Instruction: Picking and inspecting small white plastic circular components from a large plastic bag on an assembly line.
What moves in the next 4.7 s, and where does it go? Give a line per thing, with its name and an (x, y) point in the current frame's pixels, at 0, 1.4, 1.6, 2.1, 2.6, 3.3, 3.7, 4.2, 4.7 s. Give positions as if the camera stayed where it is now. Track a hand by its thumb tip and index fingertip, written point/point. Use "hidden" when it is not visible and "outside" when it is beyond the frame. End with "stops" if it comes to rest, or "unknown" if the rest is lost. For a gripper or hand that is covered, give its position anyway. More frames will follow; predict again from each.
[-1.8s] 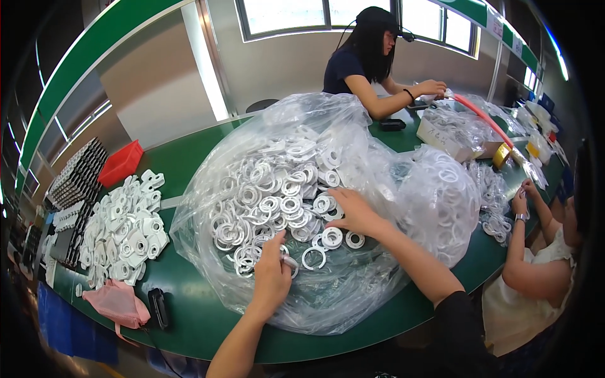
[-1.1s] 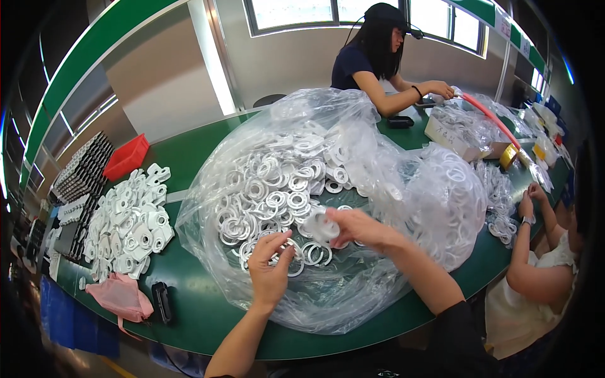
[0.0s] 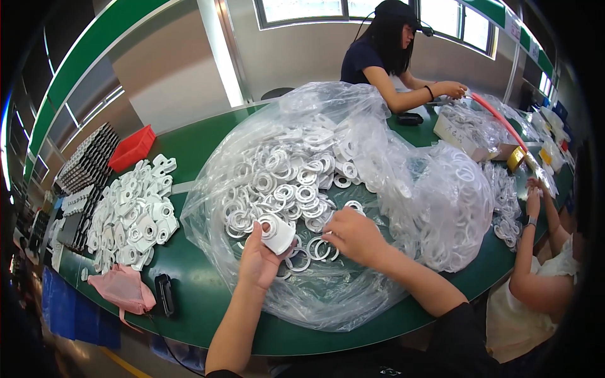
large clear plastic bag: (302, 208) (302, 208) (302, 208) (302, 208) (302, 208) (302, 208) (302, 208) (302, 208) (307, 196)
white plastic plate with hole: (275, 232) (316, 254) (311, 254) (319, 266) (320, 242) (324, 257) (322, 238) (319, 242) hidden
wide white plastic ring: (268, 226) (318, 246) (313, 245) (324, 258) (313, 237) (321, 257) (317, 233) (316, 234) hidden
thin white plastic ring: (326, 249) (318, 243) (315, 243) (324, 257) (313, 236) (321, 255) (318, 231) (317, 232) hidden
left hand: (256, 224)/(274, 221) (315, 259)/(321, 241) (312, 258)/(316, 241) (314, 253)/(314, 255) (308, 246)/(314, 240) (310, 247)/(306, 257) (325, 249)/(310, 238) (320, 252)/(312, 231) (142, 177)/(134, 195)
right hand: (329, 234)/(333, 229) (326, 238)/(322, 232) (323, 237)/(319, 230) (322, 247)/(321, 244) (323, 228)/(317, 231) (322, 243)/(320, 241) (328, 226)/(326, 228) (326, 239)/(318, 231) (358, 152)/(355, 143)

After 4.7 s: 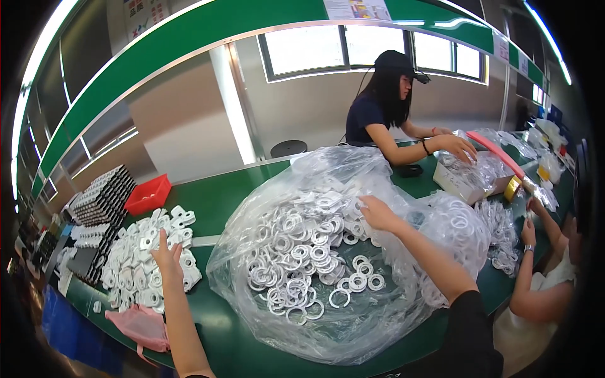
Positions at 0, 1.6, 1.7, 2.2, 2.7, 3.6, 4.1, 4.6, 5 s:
large clear plastic bag: (320, 255) (338, 245) (339, 243) (336, 257) (336, 253) (326, 270) stops
white plastic plate with hole: hidden hidden hidden hidden hidden (330, 310) (329, 308) (350, 275) (332, 298)
left hand: (167, 231)/(156, 244) (259, 170)/(271, 169) (251, 185)/(262, 182) (339, 184)/(347, 193) (243, 185)/(238, 180) (312, 281)/(298, 260) (284, 282)/(282, 268) (320, 286)/(312, 278) (317, 295)/(314, 288)
right hand: (362, 210)/(359, 202) (361, 188)/(364, 184) (381, 193)/(385, 193) (365, 196)/(360, 192) (366, 171)/(375, 159) (347, 232)/(345, 223) (336, 322)/(324, 305) (361, 275)/(354, 274) (345, 290)/(334, 291)

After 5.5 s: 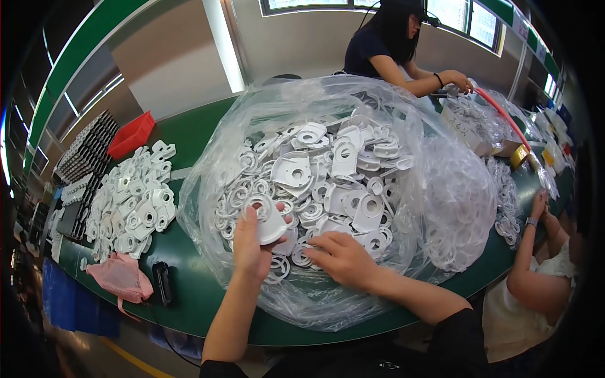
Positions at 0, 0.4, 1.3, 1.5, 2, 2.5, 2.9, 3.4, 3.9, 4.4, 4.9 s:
white plastic plate with hole: (266, 219) (277, 222) (317, 243) (329, 252) (332, 260) (330, 259) (331, 259) (334, 257) (326, 248) (309, 247) hidden
wide white plastic ring: (258, 208) (271, 212) (319, 234) (332, 244) (335, 252) (335, 252) (333, 250) (331, 257) (321, 242) (307, 239) hidden
thin white plastic ring: hidden (325, 261) (327, 227) (334, 241) (336, 250) (335, 251) (333, 250) (331, 256) (321, 241) (307, 238) hidden
left hand: (250, 208)/(265, 203) (269, 213)/(277, 207) (320, 253)/(320, 227) (330, 263)/(334, 235) (334, 263)/(336, 238) (331, 258)/(333, 243) (325, 252)/(326, 255) (323, 249)/(331, 252) (330, 251)/(319, 235) (307, 248)/(303, 226) (245, 222)/(236, 209)
right hand: (319, 260)/(310, 248) (332, 271)/(334, 264) (349, 226)/(342, 220) (341, 234)/(335, 230) (335, 244)/(330, 237) (339, 241)/(334, 239) (338, 238)/(333, 236) (334, 247)/(325, 243) (334, 239)/(333, 238) (338, 240)/(335, 231) (336, 242)/(337, 225)

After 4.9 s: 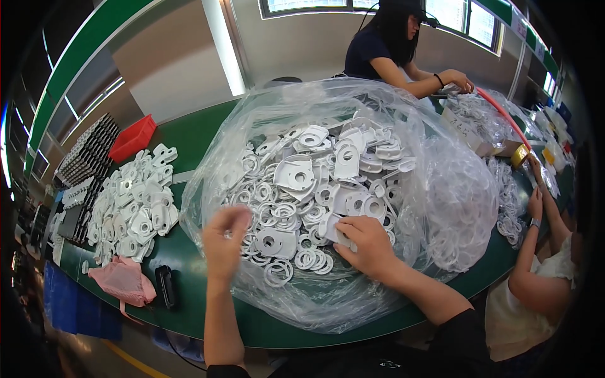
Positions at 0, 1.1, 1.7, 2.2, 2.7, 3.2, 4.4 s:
white plastic plate with hole: (337, 230) (274, 228) (287, 226) (304, 237) (318, 254) (323, 251) (331, 272)
wide white plastic ring: hidden (270, 220) (285, 217) (305, 228) (324, 245) (327, 243) (336, 265)
thin white plastic ring: hidden hidden (323, 252) (344, 220) (327, 235) (328, 241) (336, 264)
left hand: (248, 226)/(239, 213) (270, 220)/(273, 221) (279, 223)/(284, 215) (307, 238)/(309, 226) (310, 248)/(327, 238) (319, 260)/(327, 237) (328, 255)/(324, 260)
right hand: (340, 245)/(340, 227) (323, 274)/(307, 262) (335, 248)/(331, 244) (356, 215)/(352, 214) (351, 241)/(341, 233) (353, 245)/(341, 240) (335, 256)/(337, 253)

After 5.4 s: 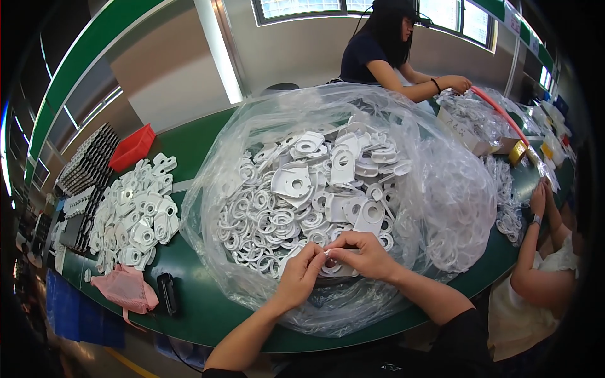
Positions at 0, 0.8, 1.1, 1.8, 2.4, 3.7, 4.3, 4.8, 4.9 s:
white plastic plate with hole: (336, 266) (332, 255) (299, 244) hidden hidden hidden hidden hidden hidden
wide white plastic ring: (331, 264) (333, 248) (297, 233) hidden hidden hidden hidden hidden hidden
thin white plastic ring: (331, 263) (333, 247) (297, 232) hidden hidden hidden hidden hidden hidden
white plastic plate with hole: (293, 261) (293, 261) (296, 261) (302, 261) (285, 249) (291, 248) (320, 253) stops
thin white plastic ring: hidden hidden hidden hidden hidden (324, 261) (323, 241) (317, 244) (315, 246)
white plastic plate with hole: hidden hidden hidden (359, 245) (332, 230) (358, 229) stops
left hand: (323, 255)/(326, 258) (335, 266)/(324, 237) (295, 246)/(286, 222) (299, 286)/(292, 273) (285, 235)/(284, 237) (289, 235)/(297, 236) (321, 264)/(322, 237) (320, 257)/(320, 238) (319, 257)/(319, 238)
right hand: (333, 253)/(328, 251) (330, 252)/(338, 246) (343, 237)/(337, 230) (348, 244)/(366, 241) (346, 235)/(348, 217) (329, 267)/(336, 259) (337, 239)/(333, 242) (333, 249)/(333, 246) (335, 243)/(335, 237)

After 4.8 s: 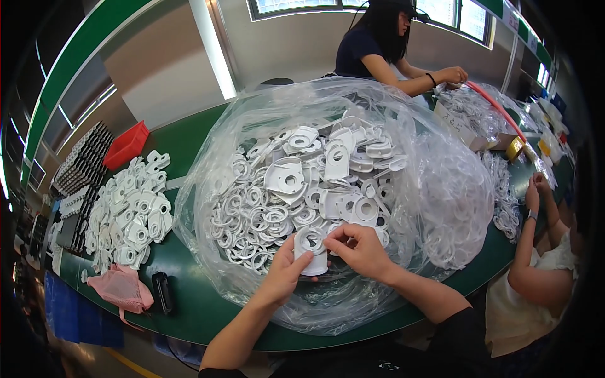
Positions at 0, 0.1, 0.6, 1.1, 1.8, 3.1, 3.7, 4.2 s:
white plastic plate with hole: (311, 251) (309, 253) (324, 270) (331, 246) (323, 259) hidden hidden hidden
thin white plastic ring: (311, 241) (309, 243) (328, 260) (326, 242) (316, 252) hidden hidden hidden
white plastic plate with hole: (352, 229) (352, 229) (352, 229) (352, 229) hidden (353, 243) (336, 244) (317, 253)
wide white plastic ring: hidden hidden hidden hidden hidden hidden (281, 233) (318, 242)
left hand: (314, 254)/(314, 235) (313, 254)/(314, 235) (321, 259)/(321, 257) (328, 256)/(326, 243) (313, 248)/(309, 240) (256, 225)/(254, 218) (287, 243)/(279, 235) (320, 261)/(314, 251)
right hand: (327, 246)/(328, 243) (330, 240)/(330, 234) (329, 251)/(329, 249) (337, 235)/(332, 234) (329, 249)/(329, 248) (360, 254)/(361, 224) (338, 242)/(338, 220) (327, 260)/(318, 237)

